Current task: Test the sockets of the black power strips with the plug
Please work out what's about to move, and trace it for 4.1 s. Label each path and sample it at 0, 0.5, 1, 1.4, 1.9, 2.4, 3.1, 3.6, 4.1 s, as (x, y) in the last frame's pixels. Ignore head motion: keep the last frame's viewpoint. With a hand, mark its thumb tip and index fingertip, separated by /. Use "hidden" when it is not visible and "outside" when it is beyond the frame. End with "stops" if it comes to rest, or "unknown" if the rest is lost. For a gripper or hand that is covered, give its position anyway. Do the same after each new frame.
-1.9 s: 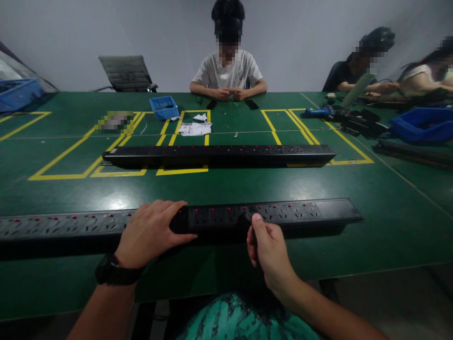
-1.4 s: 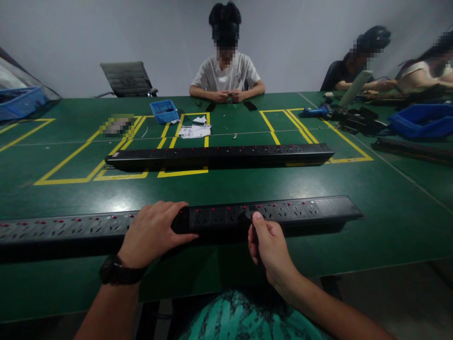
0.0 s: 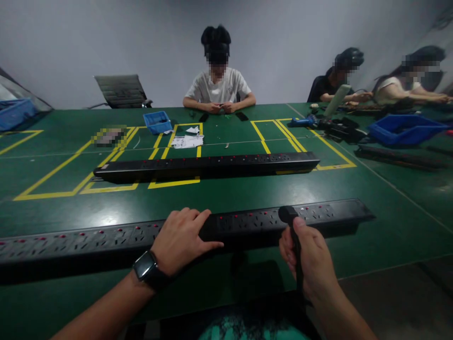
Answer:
long black power strip: (198, 231) (211, 227) (197, 227) stops
black test plug with cord: (287, 215) (278, 213) (277, 212) (277, 213) (280, 211) (264, 211) (265, 209) (263, 212) (263, 214)
left hand: (221, 241)/(211, 215) (230, 232)/(224, 202) (171, 236)/(164, 214) stops
right hand: (292, 216)/(289, 246) (281, 208)/(282, 231) (280, 209)/(279, 232) (280, 210)/(280, 233) (286, 206)/(288, 232) (268, 208)/(267, 234) (268, 207)/(266, 230) (265, 209)/(263, 233) (265, 211)/(263, 235)

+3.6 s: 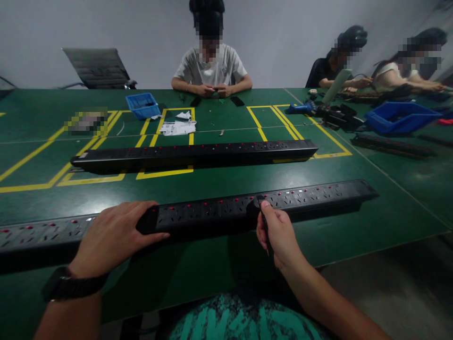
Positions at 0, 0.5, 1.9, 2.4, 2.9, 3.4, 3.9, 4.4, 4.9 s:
black test plug with cord: (260, 202) (261, 204) (245, 204) (245, 203) (245, 204) (243, 204) (242, 205) (229, 207) (224, 208)
right hand: (262, 199)/(260, 223) (262, 201)/(260, 225) (245, 202)/(241, 228) (248, 200)/(244, 224) (246, 200)/(244, 225) (245, 202)/(242, 226) (246, 203)/(243, 230) (232, 202)/(228, 230) (226, 204)/(222, 230)

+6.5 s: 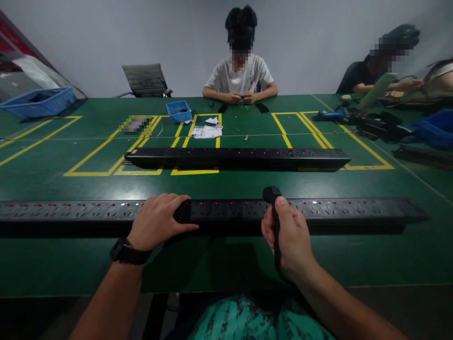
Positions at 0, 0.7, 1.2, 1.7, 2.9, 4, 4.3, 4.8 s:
long black power strip: (216, 212) (226, 211) (228, 211) stops
black test plug with cord: (272, 195) (284, 207) (281, 205) (281, 207) (266, 205) stops
left hand: (197, 223)/(190, 200) (241, 222)/(227, 201) (201, 221)/(197, 196) (195, 220)/(191, 198) stops
right hand: (278, 195)/(269, 224) (289, 204)/(283, 228) (283, 202)/(281, 225) (283, 205)/(280, 228) (266, 204)/(263, 227) stops

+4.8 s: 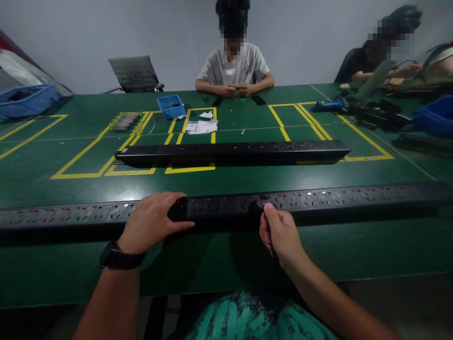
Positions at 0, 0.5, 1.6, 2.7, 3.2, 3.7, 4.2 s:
long black power strip: (226, 209) (224, 208) (224, 207) (224, 207) (224, 207) (229, 208) (238, 205)
black test plug with cord: (263, 203) (259, 200) (244, 203) (250, 203) (230, 206) (267, 200) (278, 199)
left hand: (191, 219)/(186, 198) (192, 219)/(187, 196) (191, 220)/(187, 196) (192, 220)/(187, 195) (192, 220)/(187, 196) (203, 221)/(195, 198) (241, 215)/(226, 196)
right hand: (264, 201)/(262, 227) (266, 197)/(263, 229) (247, 200)/(242, 226) (250, 200)/(247, 228) (234, 203)/(228, 232) (273, 200)/(267, 227) (281, 197)/(276, 222)

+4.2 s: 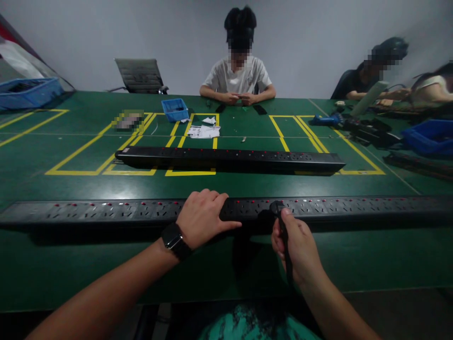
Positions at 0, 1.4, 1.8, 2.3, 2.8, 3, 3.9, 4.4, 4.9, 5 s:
black test plug with cord: (277, 208) (279, 208) (279, 209) (280, 208) (263, 210) stops
left hand: (241, 223)/(226, 202) (178, 224)/(176, 203) (179, 223)/(177, 202) (177, 210)/(177, 196) (177, 208)/(176, 198) (176, 207)/(177, 199) (169, 198)/(169, 191) (172, 202)/(173, 196) stops
right hand: (281, 206)/(275, 231) (281, 206)/(278, 229) (282, 207)/(278, 230) (285, 209)/(282, 234) (267, 210)/(261, 236) stops

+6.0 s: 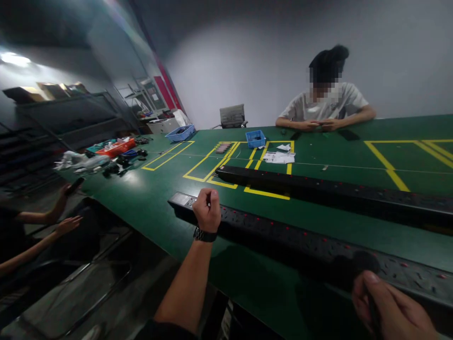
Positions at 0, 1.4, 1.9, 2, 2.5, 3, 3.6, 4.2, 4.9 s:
long black power strip: (301, 251) hidden hidden hidden (319, 256) (319, 256) (318, 256) (319, 255) (323, 256)
black test plug with cord: (366, 264) (365, 263) (347, 259) (348, 258) (341, 256) (343, 258) (350, 252) (352, 261) (361, 262)
right hand: (361, 271)/(358, 299) (374, 266)/(371, 297) (353, 261)/(344, 287) (352, 259)/(344, 285) (343, 258)/(337, 283) (346, 260)/(338, 288) (358, 258)/(345, 286) (358, 265)/(349, 294) (367, 263)/(359, 291)

